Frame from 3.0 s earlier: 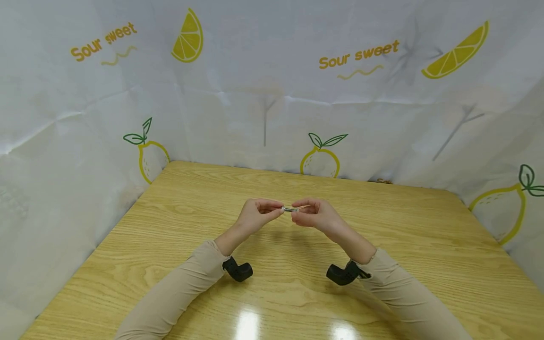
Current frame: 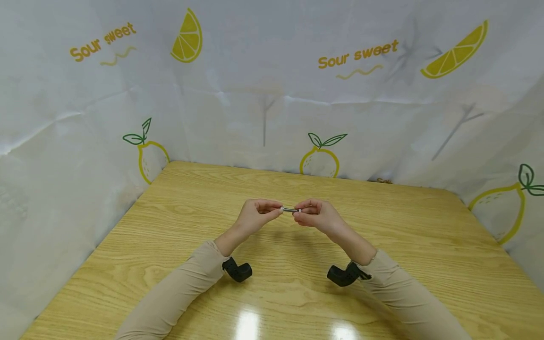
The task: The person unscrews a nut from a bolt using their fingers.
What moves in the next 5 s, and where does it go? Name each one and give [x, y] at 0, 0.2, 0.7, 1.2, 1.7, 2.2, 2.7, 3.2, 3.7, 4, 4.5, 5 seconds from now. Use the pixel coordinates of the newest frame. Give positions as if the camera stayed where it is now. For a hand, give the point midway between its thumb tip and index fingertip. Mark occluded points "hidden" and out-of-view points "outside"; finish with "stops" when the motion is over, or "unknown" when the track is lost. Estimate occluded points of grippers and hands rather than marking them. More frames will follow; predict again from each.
silver metal bolt: [288, 210] [287, 210] [286, 209] [284, 212] [281, 213] [278, 216] [277, 220] [275, 224] [273, 227] [272, 228] stops
small silver nut: [299, 211] [299, 211] [302, 211] [307, 213] [311, 216] [316, 220] [317, 224] [315, 228] stops
left hand: [289, 209] [288, 209] [286, 209] [284, 212] [281, 214] [279, 216] [278, 220] [276, 224] [275, 227] stops
right hand: [302, 213] [302, 213] [304, 212] [310, 214] [316, 218] [320, 221] [321, 226] [319, 230] [319, 231] stops

